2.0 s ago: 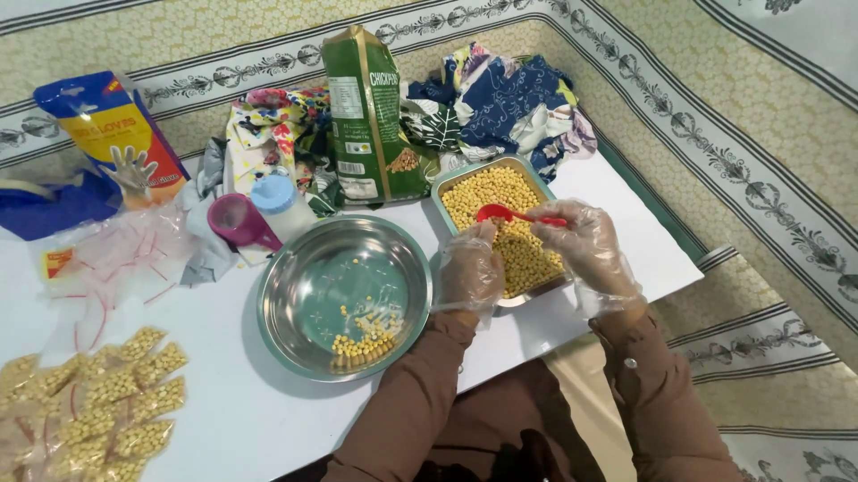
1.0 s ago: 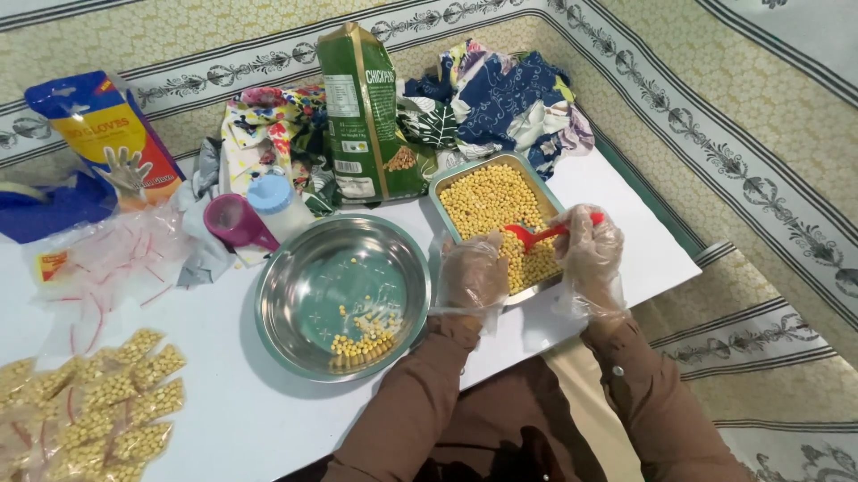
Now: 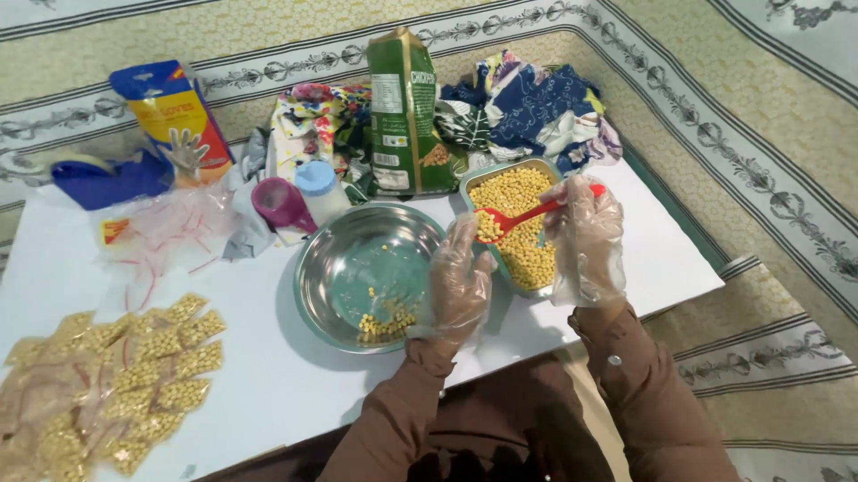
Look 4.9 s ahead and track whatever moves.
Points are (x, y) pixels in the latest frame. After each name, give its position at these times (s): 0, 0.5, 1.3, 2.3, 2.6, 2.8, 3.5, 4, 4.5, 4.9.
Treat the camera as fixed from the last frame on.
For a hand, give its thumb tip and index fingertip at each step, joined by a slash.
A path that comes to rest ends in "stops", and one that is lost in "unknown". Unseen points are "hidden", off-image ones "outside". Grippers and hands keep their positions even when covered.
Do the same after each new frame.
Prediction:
red plastic measuring spoon: (530, 214) (375, 242) (533, 202) (581, 235) (590, 236) (592, 233) (436, 214) (374, 236) (536, 181) (544, 200)
left hand: (488, 254)/(479, 216) (349, 281)/(341, 253) (495, 263)/(486, 227) (542, 256)/(535, 256) (545, 255)/(535, 229) (544, 252)/(538, 233) (390, 235)/(380, 215) (339, 261)/(330, 246) (502, 249)/(489, 223) (514, 242)/(501, 229)
right hand: (577, 180)/(561, 197) (408, 221)/(390, 235) (546, 209)/(534, 205) (617, 216)/(592, 226) (642, 211)/(625, 218) (646, 208)/(628, 214) (482, 185)/(466, 199) (416, 227)/(405, 236) (555, 187)/(540, 183) (568, 201)/(553, 199)

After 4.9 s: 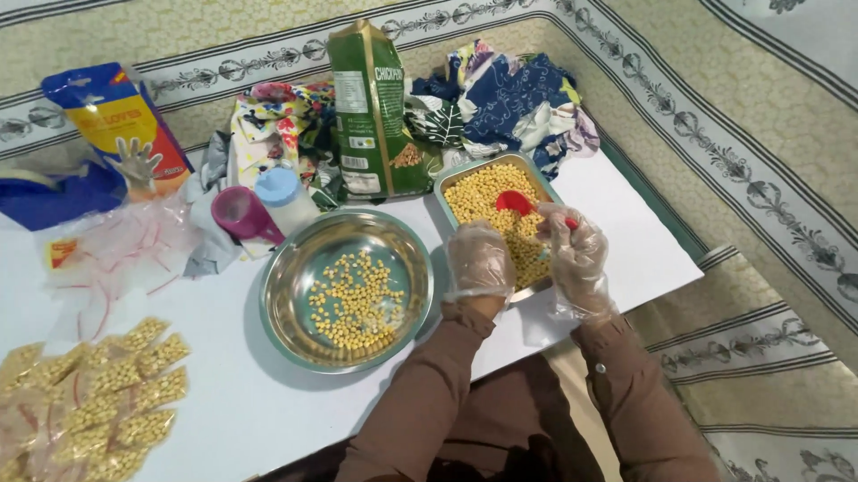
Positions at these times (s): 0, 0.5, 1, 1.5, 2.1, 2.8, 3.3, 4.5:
red plastic measuring spoon: (531, 210) (549, 236) (568, 232) (508, 224) (327, 270) (472, 204) (521, 196) (556, 224)
left hand: (501, 249)/(487, 236) (495, 247)/(492, 242) (517, 242)/(511, 234) (468, 260)/(450, 225) (306, 303)/(295, 276) (446, 253)/(431, 225) (493, 257)/(487, 225) (512, 234)/(502, 220)
right hand: (555, 212)/(540, 209) (590, 213)/(564, 225) (620, 205)/(599, 215) (565, 191)/(540, 207) (370, 264)/(359, 261) (504, 209)/(493, 210) (546, 204)/(535, 208) (610, 191)/(587, 209)

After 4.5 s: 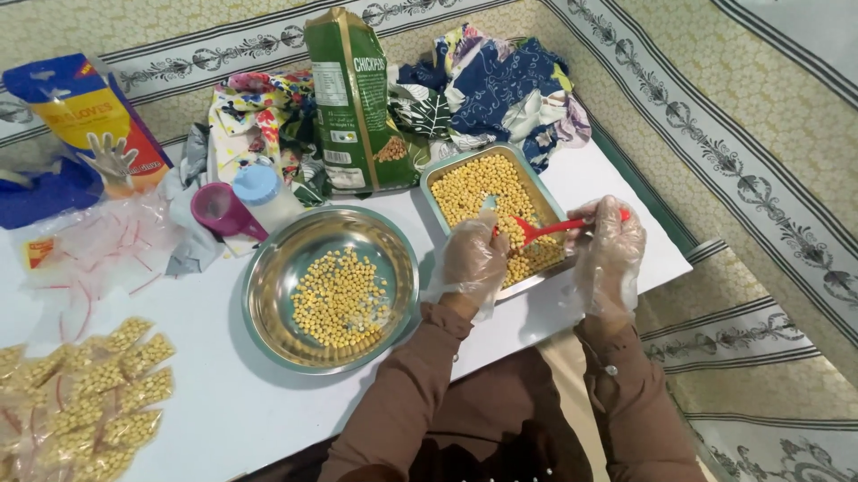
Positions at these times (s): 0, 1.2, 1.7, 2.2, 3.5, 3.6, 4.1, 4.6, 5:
red plastic measuring spoon: (552, 228) (302, 277) (364, 237) (516, 182) (536, 216) (538, 217) (504, 213) (328, 252) (289, 274)
left hand: (507, 235)/(497, 220) (270, 294)/(277, 277) (305, 262)/(308, 253) (480, 252)/(465, 228) (487, 229)/(488, 218) (488, 229)/(489, 217) (449, 232)/(445, 213) (293, 270)/(291, 250) (259, 280)/(268, 279)
right hand: (609, 193)/(585, 212) (340, 248)/(328, 262) (405, 228)/(388, 233) (530, 187)/(521, 185) (585, 187)/(564, 202) (586, 186)/(565, 202) (554, 172)/(532, 194) (363, 211)/(351, 229) (317, 267)/(313, 270)

